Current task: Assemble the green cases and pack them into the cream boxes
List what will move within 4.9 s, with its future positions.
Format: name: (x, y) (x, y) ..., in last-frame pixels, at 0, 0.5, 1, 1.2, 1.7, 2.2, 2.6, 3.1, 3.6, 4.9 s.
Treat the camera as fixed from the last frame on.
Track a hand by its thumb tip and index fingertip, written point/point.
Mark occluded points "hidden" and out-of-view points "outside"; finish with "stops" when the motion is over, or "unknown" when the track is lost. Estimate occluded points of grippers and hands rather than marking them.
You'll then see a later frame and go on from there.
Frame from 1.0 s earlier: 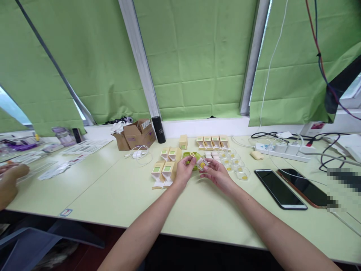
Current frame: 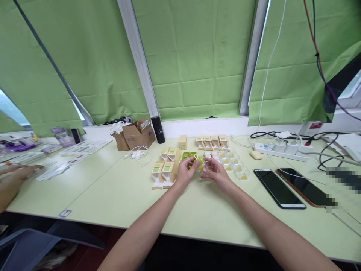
green and clear case with loop: (201, 163) (201, 164) (202, 163) (203, 161) (204, 161) (208, 159) (206, 159) (203, 161) (202, 164) (206, 177)
left hand: (200, 161)/(200, 160) (201, 163)/(200, 159) (199, 161)/(198, 157) (202, 165)/(199, 156) (204, 167)/(200, 156) (204, 167)/(199, 156) (202, 165)/(198, 156) (204, 168)/(199, 154) (205, 171)/(202, 159) (199, 159)/(202, 153)
right hand: (202, 169)/(203, 161) (199, 174)/(203, 160) (201, 169)/(205, 158) (203, 166)/(206, 157) (205, 164)/(206, 157) (213, 158)/(209, 154) (212, 160)/(210, 153) (204, 168)/(211, 153) (214, 169)/(214, 152) (212, 162)/(212, 159)

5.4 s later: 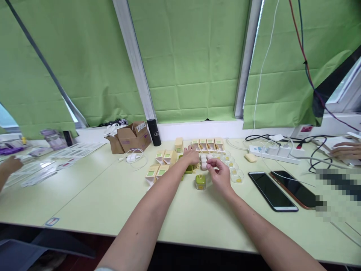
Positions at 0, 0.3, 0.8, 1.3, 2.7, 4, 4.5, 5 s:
cream box with green label: (195, 144) (195, 144) (195, 144) (195, 143) (207, 154) (193, 168) (189, 155) (194, 161)
left hand: (199, 160)/(200, 157) (199, 159)/(199, 158) (199, 159)/(198, 159) (194, 148)/(196, 143) (198, 168)/(194, 150) (195, 173)/(189, 160) (187, 162)/(183, 150) (190, 162)/(185, 154)
right hand: (207, 164)/(207, 164) (207, 163)/(207, 164) (207, 164)/(206, 164) (209, 162)/(208, 162) (206, 162)/(208, 154) (206, 167)/(205, 157) (206, 167)/(205, 158) (202, 170)/(199, 160)

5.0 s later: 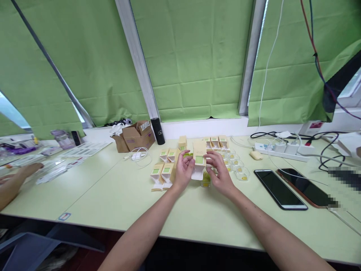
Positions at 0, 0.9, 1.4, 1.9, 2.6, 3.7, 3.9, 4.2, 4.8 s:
left hand: (194, 159)/(189, 152) (198, 165)/(194, 153) (200, 165)/(198, 155) (199, 163)/(198, 156) (201, 164)/(199, 157) (208, 179)/(201, 152) (206, 174)/(201, 153) (202, 169)/(198, 154) (200, 166)/(195, 155)

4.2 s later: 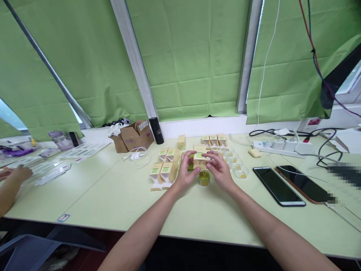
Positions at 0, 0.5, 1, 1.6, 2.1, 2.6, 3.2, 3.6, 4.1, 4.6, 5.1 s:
cream box with green label: (200, 157) (198, 157) (197, 157) (197, 157) (198, 157) (198, 157) (198, 157) (198, 159) (197, 150) (193, 154) (191, 156)
left hand: (201, 168)/(196, 153) (198, 165)/(194, 154) (198, 165)/(194, 155) (198, 165)/(194, 156) (199, 165)/(194, 156) (200, 163)/(194, 156) (199, 162)/(194, 157) (196, 161)/(195, 154) (195, 161)/(194, 154) (195, 160)/(187, 151) (191, 159)/(185, 151)
right hand: (206, 162)/(203, 156) (204, 165)/(201, 158) (202, 167)/(200, 159) (202, 168)/(200, 159) (202, 168)/(201, 159) (203, 165)/(201, 158) (203, 164)/(201, 160) (204, 164)/(201, 156) (202, 167)/(198, 157) (202, 170)/(197, 167) (204, 176)/(201, 172)

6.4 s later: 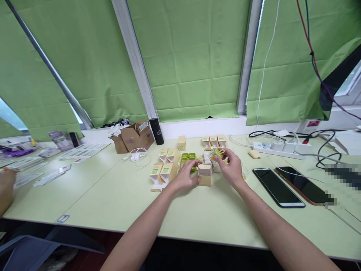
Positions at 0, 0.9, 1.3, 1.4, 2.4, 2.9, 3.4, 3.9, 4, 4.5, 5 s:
green and clear case with loop: (216, 157) (215, 156) (213, 155) (212, 156) (209, 159) (204, 166) (202, 170) (201, 172) (201, 172) (201, 174) (201, 175)
left hand: (200, 180)/(202, 164) (201, 166)/(203, 163) (199, 167)/(200, 158) (198, 168)/(200, 158) (191, 173)/(198, 157) stops
right hand: (215, 155)/(217, 151) (215, 154)/(217, 150) (214, 155)/(215, 149) (212, 157)/(213, 150) (208, 162)/(208, 154) (204, 169)/(204, 161) (203, 175)/(204, 169) (204, 169)/(201, 170) (204, 169)/(202, 169) (202, 170)/(201, 172) (202, 171)/(200, 173)

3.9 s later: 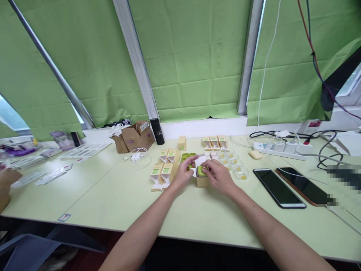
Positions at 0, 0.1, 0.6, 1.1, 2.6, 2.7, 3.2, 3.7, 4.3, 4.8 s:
left hand: (191, 175)/(199, 157) (191, 174)/(199, 157) (192, 174)/(199, 157) (192, 174)/(199, 158) (195, 170)/(199, 158) (196, 170)/(199, 158) (200, 170)/(199, 158) stops
right hand: (205, 169)/(202, 170) (204, 169)/(203, 170) (202, 170)/(202, 172) (203, 171)/(200, 173) (213, 167)/(209, 159) (213, 167)/(209, 159) (212, 168)/(209, 159) (209, 167)/(208, 158) (205, 168)/(206, 159) (204, 169)/(206, 160)

